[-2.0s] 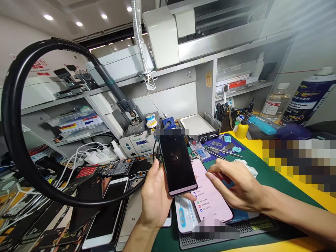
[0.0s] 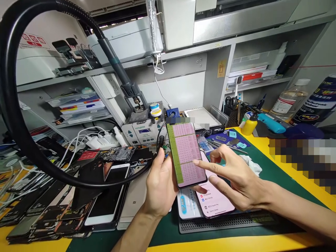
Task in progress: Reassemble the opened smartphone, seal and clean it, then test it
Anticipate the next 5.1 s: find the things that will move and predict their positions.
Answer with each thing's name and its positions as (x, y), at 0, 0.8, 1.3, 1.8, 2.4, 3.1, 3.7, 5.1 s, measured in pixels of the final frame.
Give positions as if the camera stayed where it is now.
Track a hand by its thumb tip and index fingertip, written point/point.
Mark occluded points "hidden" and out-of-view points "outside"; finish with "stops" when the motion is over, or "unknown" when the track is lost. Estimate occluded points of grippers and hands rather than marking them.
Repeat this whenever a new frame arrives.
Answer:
left hand: (164, 147)/(188, 141) (162, 147)/(188, 140) (161, 146)/(186, 140) (160, 146)/(186, 141) (158, 146)/(186, 141) (159, 146)/(186, 141) (171, 158)/(184, 142) (191, 172)/(182, 143)
right hand: (213, 176)/(195, 162) (215, 182)/(197, 165) (217, 186)/(198, 173) (218, 187)/(199, 174) (219, 187)/(198, 174) (218, 189)/(198, 173) (219, 193)/(198, 173) (220, 195)/(199, 172)

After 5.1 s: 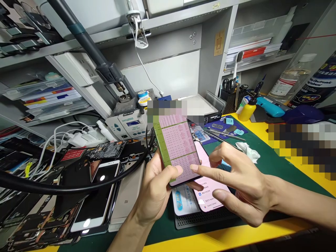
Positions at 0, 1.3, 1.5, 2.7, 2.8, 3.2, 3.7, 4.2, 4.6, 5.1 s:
left hand: (186, 168)/(175, 135) (171, 170)/(174, 135) (169, 168)/(174, 137) stops
right hand: (218, 190)/(194, 168) (217, 189)/(194, 168) (220, 187)/(197, 167) (219, 182)/(198, 162) (219, 182)/(198, 162) (219, 183)/(199, 161) (219, 182)/(199, 161) (218, 182)/(198, 160) (218, 182)/(198, 160) (220, 182)/(199, 163)

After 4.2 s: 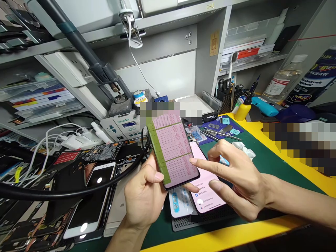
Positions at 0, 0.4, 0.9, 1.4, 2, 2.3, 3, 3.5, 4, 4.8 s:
left hand: (162, 169)/(169, 136) (163, 170)/(168, 136) (162, 170)/(169, 136) (162, 170)/(170, 137) (169, 173)/(170, 137) (172, 173)/(169, 137) (179, 169)/(170, 137) (178, 165)/(169, 137) (178, 166)/(168, 137) (171, 173)/(169, 138)
right hand: (214, 183)/(194, 161) (214, 182)/(194, 161) (216, 183)/(195, 164) (216, 183)/(194, 165) (216, 184)/(194, 165) (216, 184)/(194, 167) stops

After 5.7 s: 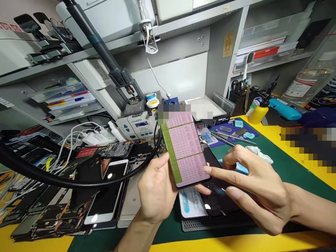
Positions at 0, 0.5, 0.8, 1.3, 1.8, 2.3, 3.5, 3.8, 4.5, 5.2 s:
smartphone with pink and green table screen: (184, 148) (183, 147) (179, 145) (161, 140) (152, 142) (148, 144) (154, 140) (160, 142) (166, 142) (173, 145)
black smartphone with settings menu: (216, 188) (216, 188) (216, 188) (216, 188) (207, 187) (220, 172) (236, 184) (220, 197) (210, 198) (210, 198)
left hand: (168, 151)/(185, 136) (163, 144)/(184, 135) (165, 147)/(183, 134) (151, 142)/(167, 127) (145, 144)/(160, 129) (139, 146)/(156, 128) (140, 145)/(160, 125) (144, 146)/(167, 126) (149, 145)/(172, 127) (148, 142)/(176, 131)
right hand: (232, 190)/(208, 169) (232, 191)/(207, 170) (237, 173)/(217, 155) (216, 159)/(212, 144) (197, 180)/(206, 166) (210, 168)/(211, 154) (220, 179)/(221, 153) (212, 187)/(217, 170) (205, 172)/(211, 155) (214, 185)/(192, 176)

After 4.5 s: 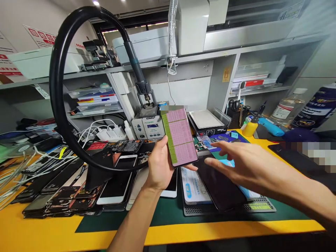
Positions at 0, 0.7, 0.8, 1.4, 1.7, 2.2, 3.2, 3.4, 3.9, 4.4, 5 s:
left hand: (168, 135)/(183, 126) (166, 134)/(185, 131) (166, 134)/(186, 131) (166, 134)/(187, 133) (165, 135)/(187, 133) (165, 134)/(186, 132) stops
right hand: (206, 162)/(211, 153) (213, 171)/(197, 161) (213, 173)/(197, 162) (214, 173)/(199, 165) (214, 178)/(197, 162) (214, 177)/(199, 166) stops

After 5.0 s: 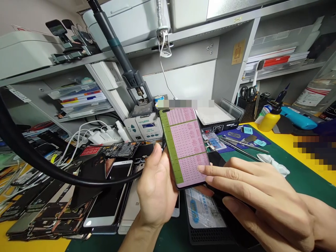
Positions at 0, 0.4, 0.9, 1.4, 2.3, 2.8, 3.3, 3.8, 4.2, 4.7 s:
right hand: (231, 202)/(206, 187) (230, 200)/(206, 188) (231, 199)/(208, 189) (232, 201)/(208, 188) (233, 202)/(209, 189) (234, 198)/(210, 188) (233, 200)/(213, 189) (233, 197)/(212, 187) (235, 202)/(212, 188) (235, 200)/(212, 185)

